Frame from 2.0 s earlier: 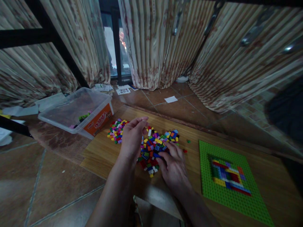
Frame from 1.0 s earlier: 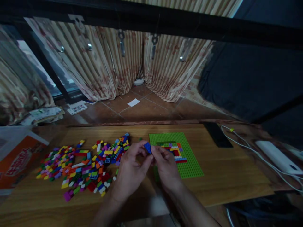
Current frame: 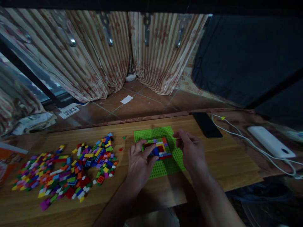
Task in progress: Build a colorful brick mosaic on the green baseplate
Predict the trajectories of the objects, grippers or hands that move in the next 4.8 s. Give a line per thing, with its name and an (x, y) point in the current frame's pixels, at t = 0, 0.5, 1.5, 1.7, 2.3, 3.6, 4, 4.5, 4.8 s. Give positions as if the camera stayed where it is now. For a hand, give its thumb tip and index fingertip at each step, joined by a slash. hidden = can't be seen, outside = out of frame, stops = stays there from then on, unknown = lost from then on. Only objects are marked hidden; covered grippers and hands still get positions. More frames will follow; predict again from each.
left hand: (155, 156)/(156, 146) (153, 155)/(155, 146) (155, 153)/(154, 146) (154, 153)/(153, 147) (153, 151)/(153, 147) (151, 151)/(154, 148) (147, 148)/(150, 145) (81, 137)/(86, 135) (66, 142)/(72, 142)
right hand: (179, 130)/(176, 137) (175, 131)/(173, 139) (174, 131)/(172, 140) (174, 131)/(172, 140) (171, 133)/(170, 139) (155, 145)/(162, 135) (156, 142)/(163, 135) (137, 155)/(134, 154) (117, 167)/(113, 168)

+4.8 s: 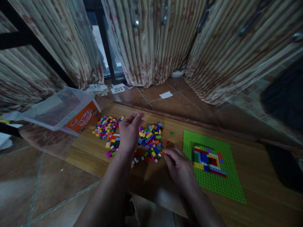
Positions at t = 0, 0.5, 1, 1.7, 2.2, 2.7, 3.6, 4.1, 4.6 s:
small yellow brick: hidden (152, 154) (153, 153) (213, 154) (213, 156) (209, 159) (209, 160) hidden hidden
left hand: (143, 115)/(144, 117) (139, 115)/(141, 117) (147, 117)/(147, 118) (175, 134)/(175, 134) (197, 162)/(202, 157) (196, 164)/(201, 159) (195, 169)/(203, 160) stops
right hand: (167, 156)/(161, 154) (152, 156)/(152, 155) (152, 155)/(151, 153) (215, 151)/(211, 150) (217, 158)/(212, 157) (213, 161)/(208, 160) (213, 161)/(209, 164) (215, 164)/(207, 163) (222, 179)/(209, 162)

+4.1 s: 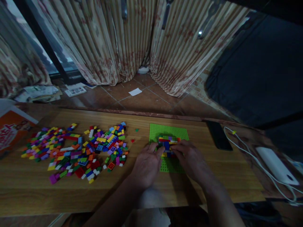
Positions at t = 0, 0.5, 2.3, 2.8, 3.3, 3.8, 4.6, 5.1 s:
orange square brick: (111, 166) (111, 166) (111, 166) (111, 168) (138, 148) (173, 144) (165, 144) (165, 145)
right hand: (174, 149)/(169, 151) (180, 160)/(170, 149) (114, 166)/(106, 170) (114, 168)/(109, 171) (137, 154)/(137, 150) (174, 146)/(172, 144) (168, 146)/(161, 141) (167, 148)/(162, 143)

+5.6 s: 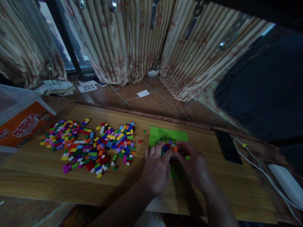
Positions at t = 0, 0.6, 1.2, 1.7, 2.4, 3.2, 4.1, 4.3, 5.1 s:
left hand: (166, 163)/(172, 150) (163, 160)/(168, 148) (164, 160)/(168, 148) (163, 159)/(168, 147) (163, 159)/(169, 149) (162, 159)/(169, 149) stops
right hand: (176, 151)/(175, 145) (174, 150)/(170, 148) (173, 151)/(170, 149) (179, 145)/(178, 145) (175, 146)/(173, 149) (175, 146)/(173, 148) (174, 148)/(172, 149) stops

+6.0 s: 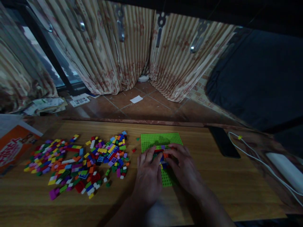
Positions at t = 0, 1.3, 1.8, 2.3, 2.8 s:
left hand: (157, 164)/(163, 154) (158, 168)/(164, 157) (159, 167)/(165, 158) (160, 171)/(167, 157) (161, 168)/(167, 157)
right hand: (168, 157)/(163, 154) (166, 156)/(164, 158) (166, 156)/(162, 158) (177, 148)/(171, 147) (179, 148)/(172, 146)

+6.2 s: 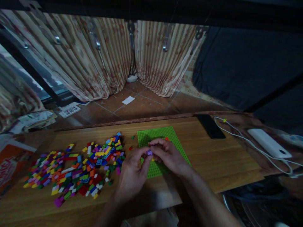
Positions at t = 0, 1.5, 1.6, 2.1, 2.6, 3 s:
small purple brick: (150, 153) (160, 154) stops
left hand: (149, 157)/(151, 152) (160, 156)/(160, 153) (159, 156)/(160, 152) (158, 156)/(160, 156) (159, 156)/(161, 155) (158, 157)/(160, 150)
right hand: (149, 147)/(149, 148) (169, 134)/(169, 138) (169, 133)/(169, 138) (169, 136)/(167, 140) (167, 138)/(166, 141) (170, 137)/(169, 136)

